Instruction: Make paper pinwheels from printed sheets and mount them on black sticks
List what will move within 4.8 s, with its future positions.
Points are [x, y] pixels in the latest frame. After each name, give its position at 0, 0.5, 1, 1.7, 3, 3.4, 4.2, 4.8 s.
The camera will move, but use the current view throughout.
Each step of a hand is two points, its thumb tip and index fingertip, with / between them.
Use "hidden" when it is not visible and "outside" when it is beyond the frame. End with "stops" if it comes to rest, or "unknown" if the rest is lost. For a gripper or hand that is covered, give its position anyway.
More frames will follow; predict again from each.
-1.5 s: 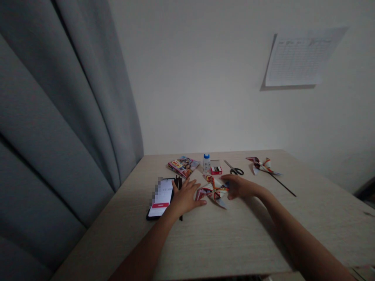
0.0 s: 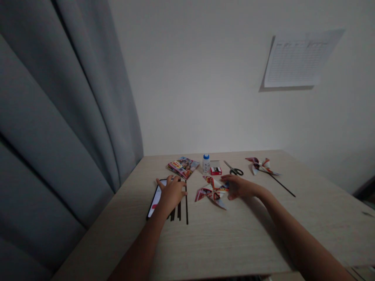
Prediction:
printed paper pinwheel: [213, 192] [213, 192] [213, 192] [213, 191] [219, 180] [212, 186] stops
thin black stick: [186, 202] [192, 204] [194, 202] [193, 200] [195, 181] [201, 178] [210, 185] [212, 184]
left hand: [185, 192]/[187, 187] [193, 194]/[195, 188] [195, 193]/[197, 187] [194, 191]/[196, 187] [193, 183]/[194, 182] [197, 183]/[199, 182] [204, 189]/[206, 190] [206, 189]/[207, 191]
right hand: [230, 201]/[221, 181] [229, 201]/[220, 182] [223, 188]/[219, 180] [215, 191]/[214, 181] [228, 179]/[224, 176] [222, 184]/[217, 184] stops

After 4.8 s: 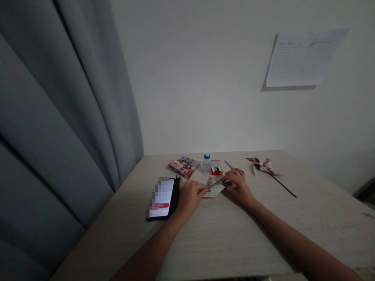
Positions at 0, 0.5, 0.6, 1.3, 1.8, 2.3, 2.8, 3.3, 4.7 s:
thin black stick: [213, 184] [213, 183] [214, 183] [211, 190] [210, 193] stops
left hand: [207, 189]/[208, 191] [207, 188]/[207, 189] [205, 186]/[207, 187] [207, 192]/[206, 192] [206, 194]/[204, 194] [206, 194]/[200, 184] stops
right hand: [224, 185]/[221, 182] [224, 184]/[220, 181] [223, 184]/[221, 181] [223, 188]/[223, 189] [223, 192]/[224, 192] [221, 191]/[222, 190] stops

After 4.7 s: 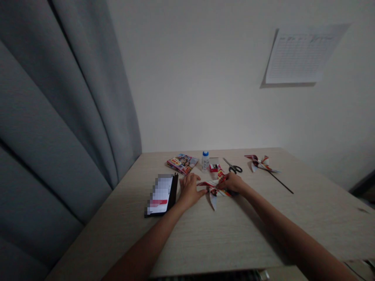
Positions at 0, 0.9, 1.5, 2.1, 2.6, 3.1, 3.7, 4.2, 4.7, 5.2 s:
printed paper pinwheel: [216, 187] [216, 186] [219, 182] [219, 174] [222, 169] [221, 162] [219, 162] [227, 158] hidden hidden
thin black stick: [208, 190] [207, 189] [207, 187] [209, 185] [211, 181] [211, 177] [213, 184] [228, 180] hidden hidden
left hand: [205, 191]/[200, 181] [203, 190]/[198, 175] [199, 191]/[196, 186] [202, 194]/[201, 193] [203, 190]/[201, 192] [206, 186]/[204, 188] [212, 190]/[209, 192] [211, 191]/[210, 189] [211, 191]/[209, 189] [217, 200]/[215, 191]
right hand: [218, 188]/[221, 187] [218, 186]/[221, 186] [221, 181]/[224, 183] [222, 176]/[223, 168] [224, 172]/[228, 162] [218, 176]/[223, 178] [217, 181]/[219, 180] [230, 175]/[231, 175] unknown

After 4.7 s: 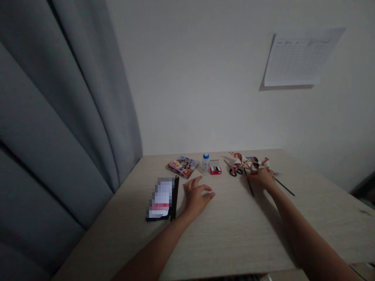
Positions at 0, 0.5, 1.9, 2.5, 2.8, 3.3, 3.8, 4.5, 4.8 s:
left hand: [213, 194]/[211, 192] [219, 203]/[217, 194] [254, 196]/[252, 185] [254, 196]/[252, 185] [252, 196]/[249, 185] [233, 195]/[231, 186] [214, 196]/[213, 186] [199, 181]/[196, 173] [195, 179]/[191, 171]

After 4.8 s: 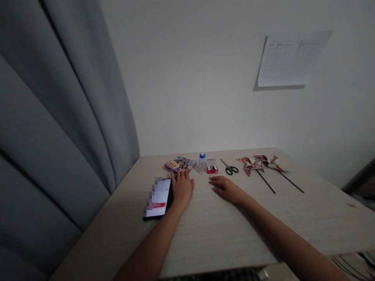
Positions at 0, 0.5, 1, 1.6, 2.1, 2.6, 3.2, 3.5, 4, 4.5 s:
square printed paper sheet: hidden [180, 165] [181, 166] [181, 165] [183, 172] [184, 177] [195, 187] [200, 189] [207, 193] [206, 194]
left hand: [192, 179]/[188, 171] [184, 177]/[187, 172] [184, 176]/[188, 175] [183, 173]/[185, 170] [193, 184]/[194, 184] [192, 183]/[190, 177] [204, 192]/[201, 187] [209, 195]/[208, 186] [209, 195]/[209, 185] [208, 195]/[203, 182]
right hand: [214, 189]/[208, 182] [214, 189]/[209, 182] [214, 189]/[209, 182] [214, 190]/[209, 182] [214, 190]/[209, 182] [214, 190]/[209, 182] [219, 185]/[216, 183] [217, 187]/[211, 180] [216, 185]/[213, 183] [213, 194]/[208, 182]

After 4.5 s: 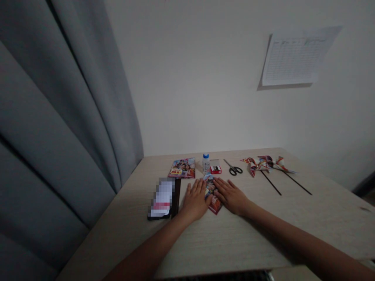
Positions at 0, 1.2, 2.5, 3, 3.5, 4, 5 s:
square printed paper sheet: [209, 194] [211, 197] [212, 196] [212, 190] [212, 188] stops
left hand: [211, 195]/[206, 182] [212, 192]/[210, 181] [206, 213]/[208, 195] [205, 199]/[207, 195] [204, 190]/[208, 182] [206, 195]/[208, 187] [204, 189]/[207, 184]
right hand: [216, 195]/[211, 182] [214, 194]/[209, 182] [229, 206]/[222, 192] [228, 202]/[224, 195] [224, 192]/[224, 193] [223, 192]/[220, 187] [223, 189]/[219, 187]

